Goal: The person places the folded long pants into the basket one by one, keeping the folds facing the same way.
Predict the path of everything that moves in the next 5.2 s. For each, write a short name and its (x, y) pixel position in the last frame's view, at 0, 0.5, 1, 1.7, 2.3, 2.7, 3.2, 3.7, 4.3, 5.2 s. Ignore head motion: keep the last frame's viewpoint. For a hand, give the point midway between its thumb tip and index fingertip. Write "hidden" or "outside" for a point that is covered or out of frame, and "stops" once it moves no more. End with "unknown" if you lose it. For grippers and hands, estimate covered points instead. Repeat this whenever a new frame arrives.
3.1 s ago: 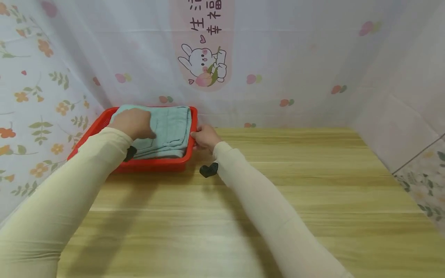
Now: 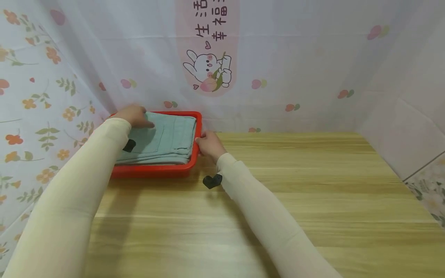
left hand: (153, 120) (152, 131) (151, 131) (140, 134) (140, 139) (141, 138) (154, 127) (155, 127) (138, 132) unknown

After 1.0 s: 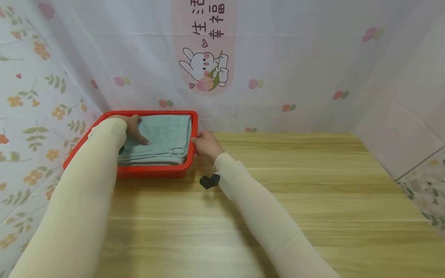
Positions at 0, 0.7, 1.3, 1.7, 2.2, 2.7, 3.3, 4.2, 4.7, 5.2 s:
left hand: (146, 131) (135, 134) (134, 139) (135, 137) (148, 126) (150, 127) (132, 132) unknown

